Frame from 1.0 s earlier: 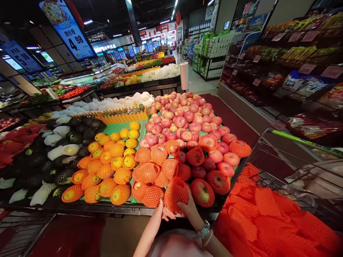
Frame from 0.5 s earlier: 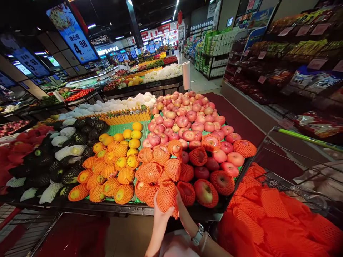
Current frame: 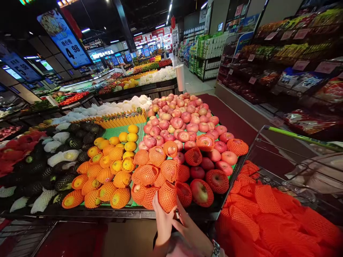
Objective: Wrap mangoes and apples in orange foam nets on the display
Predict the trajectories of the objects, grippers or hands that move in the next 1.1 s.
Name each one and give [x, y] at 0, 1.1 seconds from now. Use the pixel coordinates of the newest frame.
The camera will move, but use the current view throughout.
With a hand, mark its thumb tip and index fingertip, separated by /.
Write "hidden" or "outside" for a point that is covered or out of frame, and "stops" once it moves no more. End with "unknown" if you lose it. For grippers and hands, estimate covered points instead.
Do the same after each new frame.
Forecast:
left hand: [172, 204]/[156, 192] [169, 198]/[168, 185]
right hand: [173, 221]/[174, 196] [245, 219]/[237, 213]

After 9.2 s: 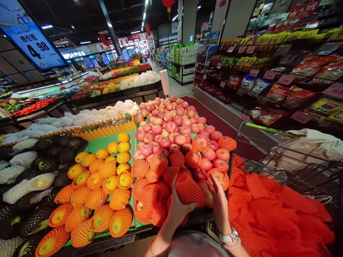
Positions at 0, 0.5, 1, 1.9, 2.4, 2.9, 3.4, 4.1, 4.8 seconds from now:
apple in orange foam net: [190, 191] [196, 190] [189, 179] [189, 177] [183, 178] stops
red-yellow apple in orange foam net: [206, 193] [206, 193] [206, 193] [206, 193] [206, 193] [209, 192] [220, 196] [214, 196] [209, 193]
left hand: [197, 205]/[178, 177] [202, 201]/[188, 176] [189, 183]/[190, 168] [190, 184]/[192, 172] [202, 194]/[214, 188] [197, 179]/[197, 179] [202, 185]/[213, 181] [207, 182]/[207, 176] [201, 192]/[202, 181]
right hand: [213, 189]/[204, 177] [209, 192]/[199, 182] [195, 192]/[196, 179] [249, 241]/[251, 242] [228, 207]/[228, 201] [204, 196]/[210, 182] unknown

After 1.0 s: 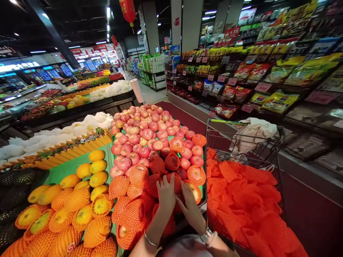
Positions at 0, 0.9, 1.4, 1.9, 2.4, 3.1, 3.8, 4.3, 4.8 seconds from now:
left hand: [172, 188]/[171, 173] [173, 189]/[173, 176] [184, 196]/[193, 187] [178, 182]/[178, 182] [183, 187]/[191, 180] [187, 182]/[187, 176] [184, 194]/[183, 182] [186, 201]/[187, 181] [186, 193]/[187, 192]
right hand: [178, 196]/[177, 182] [232, 226]/[233, 226] [209, 201]/[208, 194] [188, 197]/[191, 181] unknown

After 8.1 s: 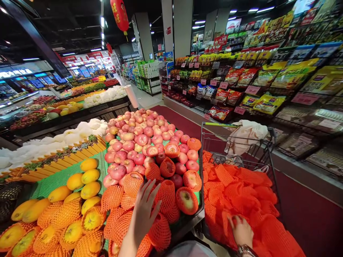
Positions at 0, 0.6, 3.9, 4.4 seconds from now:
orange foam net: hidden [185, 216] [171, 205] [161, 219]
left hand: [158, 199]/[160, 185] [177, 210]/[175, 201] [160, 228]/[164, 227] [144, 216]/[159, 209]
right hand: [229, 215]/[234, 221] [183, 194]/[181, 193] [182, 199]/[176, 186] [166, 227]/[159, 206]

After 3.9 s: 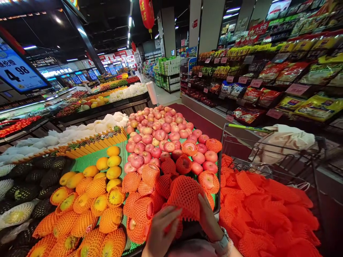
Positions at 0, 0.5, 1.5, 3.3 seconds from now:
orange foam net: [186, 198] [177, 208] [180, 204] [178, 186]
left hand: [175, 215]/[178, 215] [162, 201]/[175, 199] [172, 215]/[173, 191] [182, 193]/[185, 184]
right hand: [198, 195]/[192, 182] [181, 216]/[176, 195] [184, 218]/[182, 187] [188, 180]/[188, 167]

